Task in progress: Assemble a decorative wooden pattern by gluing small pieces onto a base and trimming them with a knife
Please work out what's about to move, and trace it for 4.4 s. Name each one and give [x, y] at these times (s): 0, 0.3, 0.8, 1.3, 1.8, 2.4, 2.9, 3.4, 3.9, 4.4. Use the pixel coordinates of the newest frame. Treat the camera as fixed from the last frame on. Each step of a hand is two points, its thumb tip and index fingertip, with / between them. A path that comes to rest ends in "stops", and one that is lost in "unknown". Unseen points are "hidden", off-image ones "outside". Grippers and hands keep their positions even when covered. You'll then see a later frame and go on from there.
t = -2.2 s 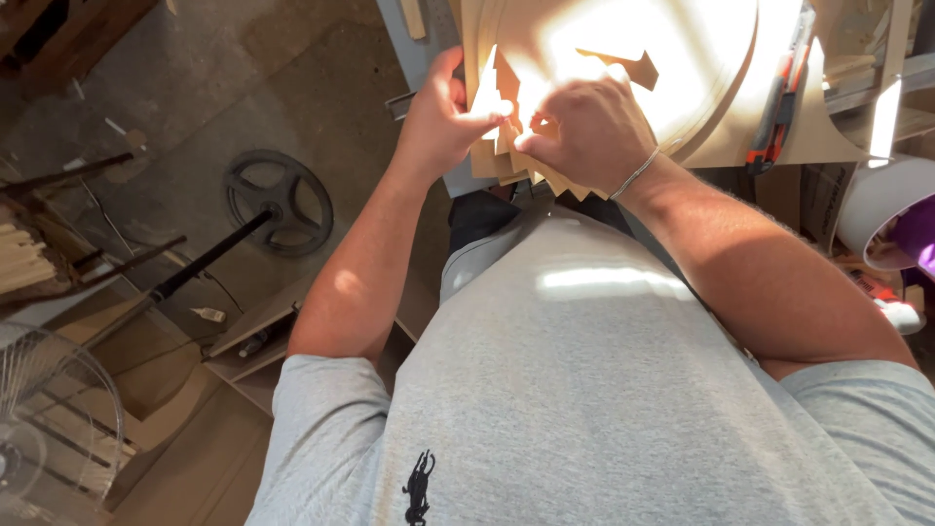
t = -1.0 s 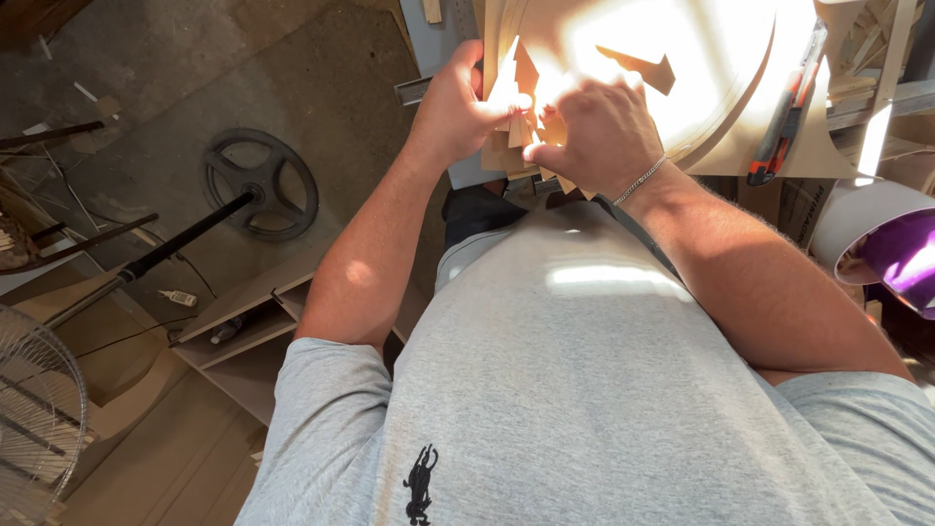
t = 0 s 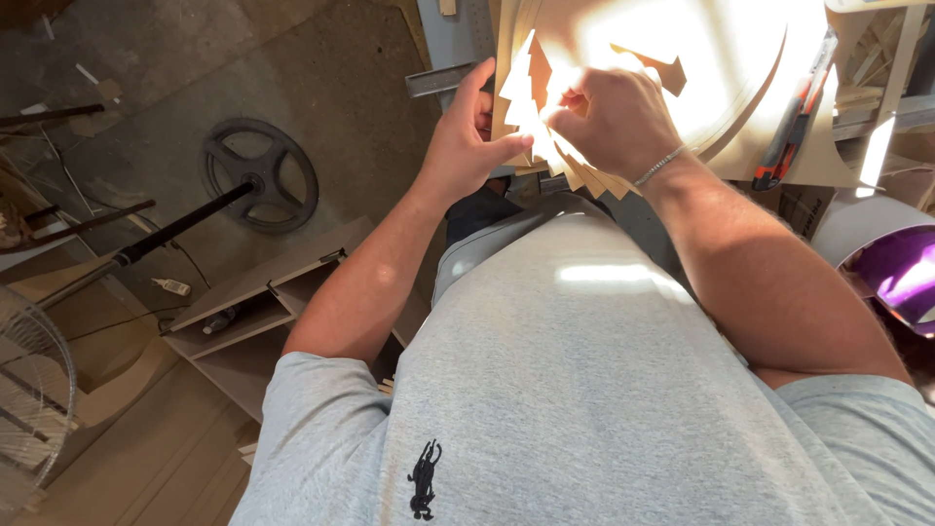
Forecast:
left hand: [529, 138]/[490, 60] [523, 136]/[497, 59] [523, 136]/[497, 60] [528, 114]/[515, 82] [528, 116]/[517, 87] [531, 116]/[517, 90] [536, 150]/[507, 99] [542, 156]/[509, 103] stops
right hand: [557, 114]/[570, 111] [562, 112]/[581, 111] [560, 111]/[582, 107] [533, 92]/[569, 92] [535, 93]/[569, 90] [541, 94]/[575, 95] [565, 130]/[578, 124] stops

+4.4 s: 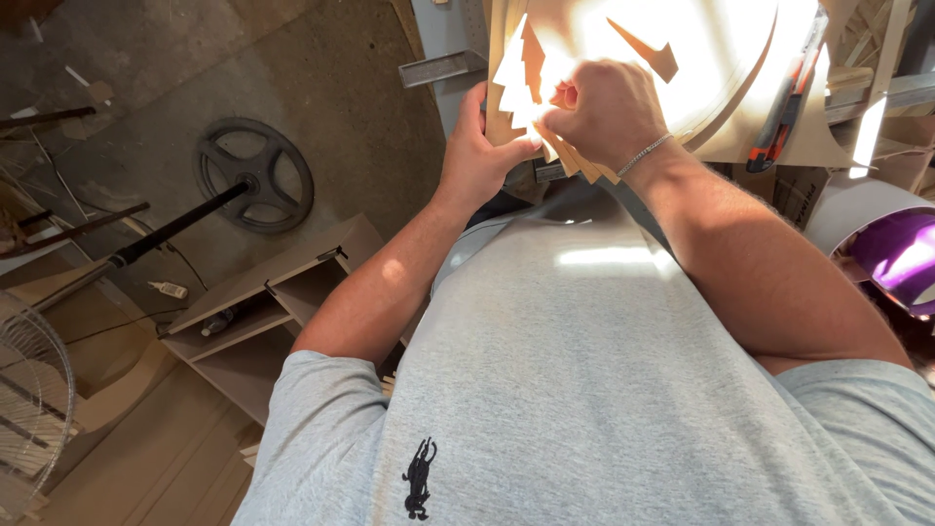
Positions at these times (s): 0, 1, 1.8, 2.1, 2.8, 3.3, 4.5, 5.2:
left hand: [535, 143]/[501, 88] [575, 184]/[577, 162] [584, 179]/[581, 163] [582, 174]/[580, 162] [577, 182]/[571, 160] [561, 159]/[551, 140] [559, 168]/[546, 150] [569, 163]/[558, 141]
right hand: [551, 119]/[576, 116] [584, 161]/[608, 137] [580, 184]/[603, 151] [581, 174]/[606, 151] [582, 171]/[601, 143] [565, 153]/[562, 150] [650, 101]/[644, 103] [641, 102]/[650, 111]

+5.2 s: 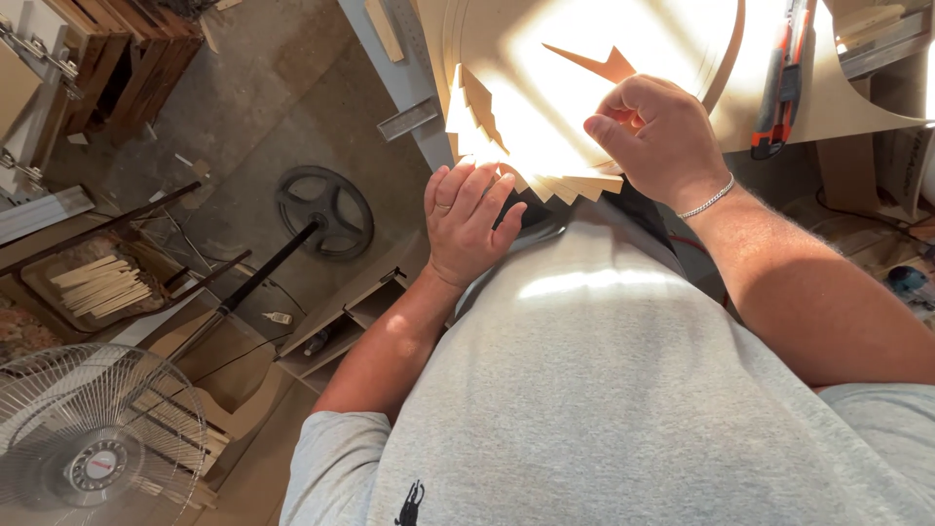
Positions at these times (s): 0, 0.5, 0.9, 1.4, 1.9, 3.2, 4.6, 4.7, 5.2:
left hand: [519, 205]/[510, 182] [519, 196]/[511, 179] [519, 197]/[511, 179] [489, 207]/[480, 188] [399, 162]/[405, 149] [567, 175]/[566, 155] [570, 174]/[556, 151] [570, 175]/[556, 151] [576, 147]/[564, 147]
right hand: [594, 123]/[606, 129] [592, 123]/[603, 127] [590, 124]/[603, 128] [591, 123]/[604, 127] [706, 126]/[690, 145] [617, 179]/[647, 182] [611, 181]/[643, 188] [612, 181]/[644, 189] [659, 172]/[669, 190]

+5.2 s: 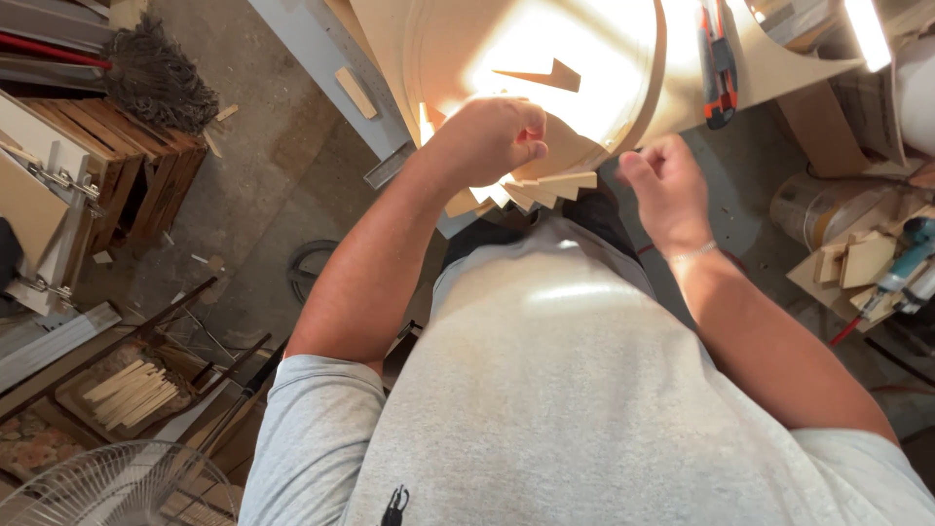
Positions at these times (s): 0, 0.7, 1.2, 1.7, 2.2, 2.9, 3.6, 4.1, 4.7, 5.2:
left hand: [542, 147]/[531, 150] [543, 154]/[542, 136] [537, 178]/[532, 142] [537, 179]/[532, 141] [538, 164]/[533, 140] [504, 165]/[529, 149] [506, 166]/[521, 153] [460, 179]/[459, 181] [528, 229]/[514, 206] [530, 218]/[512, 208]
right hand: [626, 154]/[642, 171] [602, 161]/[609, 153] [573, 174]/[586, 166] [574, 175]/[587, 169] [572, 175]/[588, 167] [575, 189]/[592, 153] [573, 188]/[592, 151] [585, 216]/[589, 220] [557, 231]/[551, 206] [559, 228]/[551, 205]

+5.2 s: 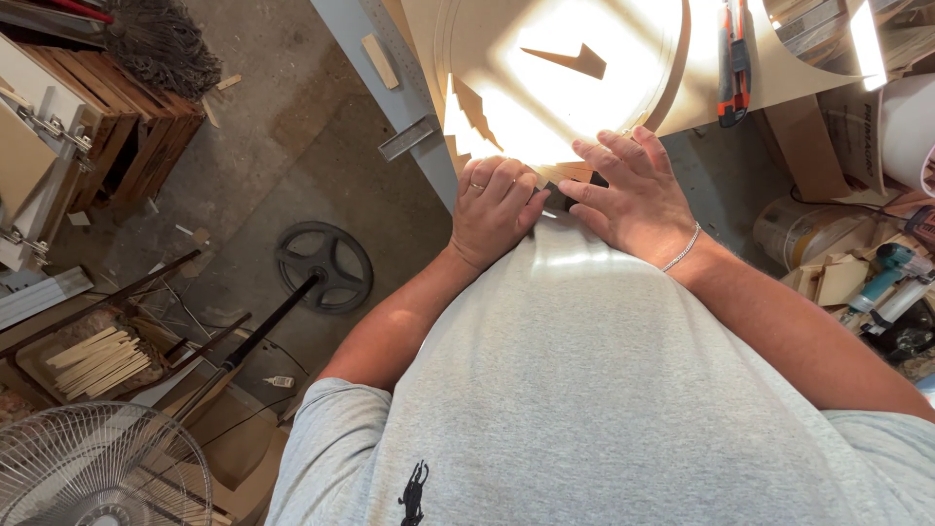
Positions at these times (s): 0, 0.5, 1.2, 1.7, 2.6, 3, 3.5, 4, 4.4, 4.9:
small tapered wooden wedge: [564, 58] [564, 58] [564, 58] [564, 58] [628, 159] [637, 144] [631, 133] [630, 139] [615, 151] [606, 158]
left hand: [548, 192]/[531, 182] [547, 194]/[526, 182] [432, 170]/[441, 174] [432, 176]/[433, 190] [576, 157]/[571, 142] [625, 143]/[612, 153] [610, 118]/[615, 145] [558, 58]/[554, 81] [573, 114]/[562, 125] [567, 140]/[563, 123]
right hand: [571, 209]/[566, 185] [571, 210]/[569, 186] [667, 111]/[669, 117] [602, 75]/[602, 59] [651, 162]/[648, 168] [666, 145]/[659, 113] [655, 137]/[654, 121] [663, 136]/[661, 147] [643, 147]/[643, 157] [636, 153]/[634, 165]

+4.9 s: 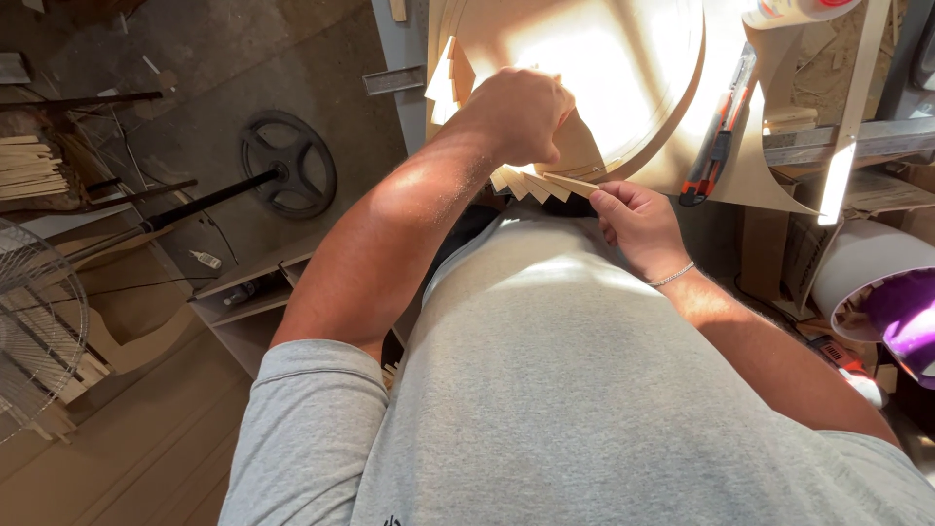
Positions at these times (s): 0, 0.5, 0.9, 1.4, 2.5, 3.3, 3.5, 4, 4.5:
left hand: [539, 154]/[541, 135] [553, 178]/[549, 130] [558, 162]/[553, 126] [556, 173]/[548, 130] [545, 178]/[550, 129] [545, 172]/[546, 130] [544, 172]/[549, 126] [571, 124]/[550, 121] [431, 1]/[455, 0]
right hand: [595, 194]/[590, 203] [594, 193]/[590, 206] [592, 190]/[590, 202] [593, 191]/[590, 201] [595, 189]/[592, 201] [594, 190]/[591, 200] [594, 189]/[590, 199] [613, 189]/[604, 203] [644, 188]/[644, 205]

